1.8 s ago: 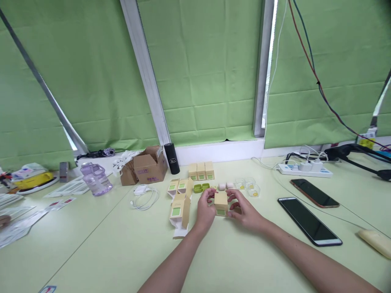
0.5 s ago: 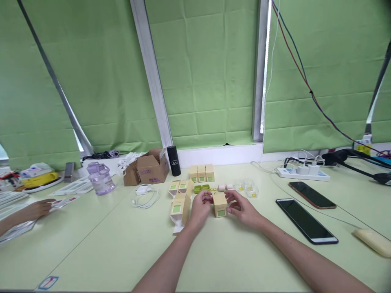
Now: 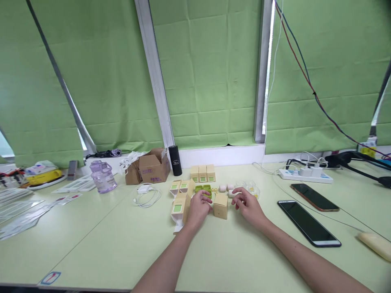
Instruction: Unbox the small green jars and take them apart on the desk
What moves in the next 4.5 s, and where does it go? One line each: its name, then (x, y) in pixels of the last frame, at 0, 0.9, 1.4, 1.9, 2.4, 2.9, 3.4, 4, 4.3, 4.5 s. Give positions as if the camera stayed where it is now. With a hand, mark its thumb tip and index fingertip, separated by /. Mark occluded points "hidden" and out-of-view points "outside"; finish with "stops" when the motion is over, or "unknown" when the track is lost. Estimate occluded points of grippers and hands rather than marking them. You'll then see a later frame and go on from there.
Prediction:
left hand: (209, 206)/(210, 196) (224, 208)/(219, 194) (220, 205)/(223, 198) (226, 209)/(222, 201) (228, 214)/(220, 202) (224, 212)/(223, 199) (224, 211)/(222, 191) (221, 211)/(222, 192) (221, 210)/(222, 192) (220, 211)/(225, 193)
right hand: (234, 200)/(233, 195) (233, 195)/(232, 196) (229, 205)/(229, 196) (229, 205)/(231, 197) (234, 197)/(233, 195) (243, 196)/(233, 189) (238, 200)/(229, 200) (235, 208)/(230, 205) (232, 204)/(228, 201) (230, 204)/(228, 204)

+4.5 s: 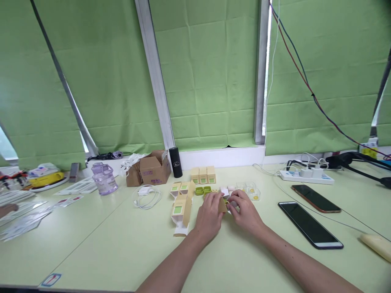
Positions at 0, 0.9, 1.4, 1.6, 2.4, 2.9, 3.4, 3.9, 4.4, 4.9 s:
small tan carton with green label: (222, 204) (216, 195) (210, 192) (211, 190) (219, 198) (225, 193) stops
green jar lid with charm: (227, 204) (238, 196) (233, 202) (232, 203) stops
clear plastic jar body: hidden (233, 198) (234, 209) (233, 211) stops
left hand: (221, 213)/(225, 195) (214, 204)/(212, 186) (210, 191)/(204, 184) (209, 190)/(206, 185) (215, 194)/(216, 190) (223, 205)/(220, 189) (223, 202)/(219, 189) (222, 202)/(218, 189) (224, 205)/(219, 191) (223, 202)/(216, 191)
right hand: (230, 205)/(228, 205) (240, 188)/(241, 193) (234, 195)/(234, 200) (233, 197)/(232, 202) (225, 201)/(224, 195) (230, 193)/(228, 190) (228, 196)/(228, 190) (227, 199)/(228, 192) (229, 196)/(229, 192) (230, 196)/(230, 192)

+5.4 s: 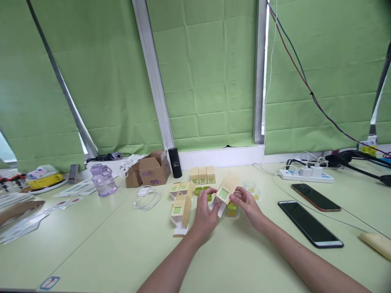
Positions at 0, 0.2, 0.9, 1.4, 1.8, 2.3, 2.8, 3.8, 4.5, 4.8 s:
small tan carton with green label: (225, 193) (226, 192) (226, 192) (222, 195) (222, 195) (225, 191) (233, 201) (163, 214) (167, 214) (167, 213)
left hand: (219, 201)/(216, 192) (214, 198)/(214, 190) (224, 204)/(217, 190) (219, 197)/(215, 190) (219, 199)/(216, 192) (219, 199)/(218, 195) (217, 204)/(226, 203) (159, 213)/(152, 223) (162, 207)/(158, 213) (205, 207)/(207, 199)
right hand: (231, 195)/(230, 190) (232, 194)/(230, 190) (230, 194)/(231, 190) (228, 198)/(226, 195) (228, 199)/(226, 198) (228, 198)/(228, 195) (236, 189)/(230, 191) (231, 196)/(230, 194) (234, 195)/(232, 194) (235, 197)/(233, 196)

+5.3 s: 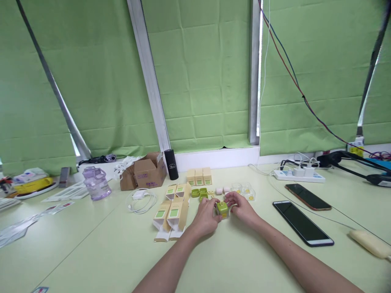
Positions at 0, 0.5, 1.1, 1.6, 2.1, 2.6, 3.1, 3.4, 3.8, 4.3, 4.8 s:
green jar lid with charm: (222, 208) (215, 197) (215, 195) (214, 195) (216, 195) (216, 198) (216, 200) (217, 202) (215, 201) (203, 193) (204, 197)
clear plastic jar body: (224, 214) (221, 196) (220, 194) (220, 194) (222, 194) (222, 196) (222, 199) (222, 201) (222, 200) (218, 197) (235, 187)
left hand: (221, 218)/(220, 204) (218, 203)/(215, 193) (213, 203)/(213, 191) (213, 204)/(213, 191) (212, 198)/(211, 191) (211, 197)/(210, 195) (210, 199)/(212, 200) (211, 200)/(213, 203) (210, 200)/(212, 202) (199, 189)/(198, 193) (204, 192)/(201, 197)
right hand: (234, 211)/(226, 199) (224, 202)/(220, 199) (223, 197)/(218, 198) (224, 198)/(219, 194) (221, 201)/(227, 187) (220, 205)/(224, 188) (220, 209)/(219, 192) (220, 208)/(218, 193) (219, 209)/(218, 193) (225, 204)/(220, 194) (241, 189)/(238, 192)

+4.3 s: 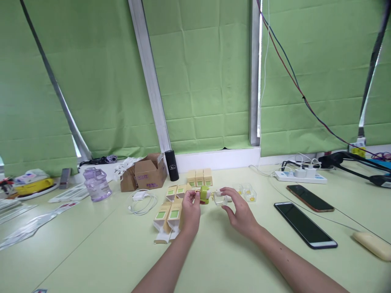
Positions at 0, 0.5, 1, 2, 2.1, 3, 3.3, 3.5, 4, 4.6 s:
green jar lid with charm: (203, 194) (205, 198) (207, 198) (209, 200) (209, 200) (219, 200) (217, 201) (217, 201) (221, 199) (220, 201)
clear plastic jar body: (219, 198) (236, 188) (242, 195) hidden hidden hidden hidden hidden hidden hidden
small white jar insert: (209, 194) (211, 198) (213, 199) (214, 202) (214, 202) (224, 198) (222, 200) (222, 201) (221, 203) (224, 198)
left hand: (200, 190)/(199, 194) (204, 192)/(202, 198) (206, 193)/(204, 198) (207, 198)/(206, 201) (208, 200)/(207, 201) (211, 196)/(209, 199) (211, 197)/(210, 197) (213, 198)/(212, 197) (218, 203)/(217, 196) (213, 199)/(213, 194)
right hand: (226, 205)/(220, 195) (242, 190)/(238, 193) (246, 197)/(242, 198) (226, 204)/(218, 194) (224, 206)/(214, 198) (223, 199)/(222, 195) (220, 202)/(223, 198) (221, 203)/(223, 196) (223, 207)/(221, 196) (224, 197)/(221, 196)

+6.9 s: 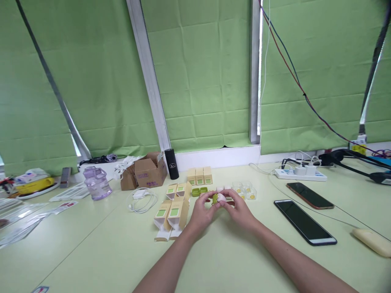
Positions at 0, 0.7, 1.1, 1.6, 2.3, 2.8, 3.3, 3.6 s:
green jar lid with charm: (215, 199) (217, 197) (211, 195) (207, 190) stops
small white jar insert: (221, 199) (222, 196) (235, 187) (231, 189) (231, 192) (221, 190) (219, 194) (219, 196)
left hand: (221, 203)/(219, 193) (220, 200)/(217, 192) (212, 195)/(209, 189) (208, 192)/(204, 185) stops
right hand: (221, 200)/(219, 195) (222, 196)/(218, 195) (238, 185)/(233, 189) (235, 186)/(227, 189) (226, 194)/(227, 187) (226, 195)/(218, 186) (225, 196)/(218, 189) (225, 197)/(219, 191)

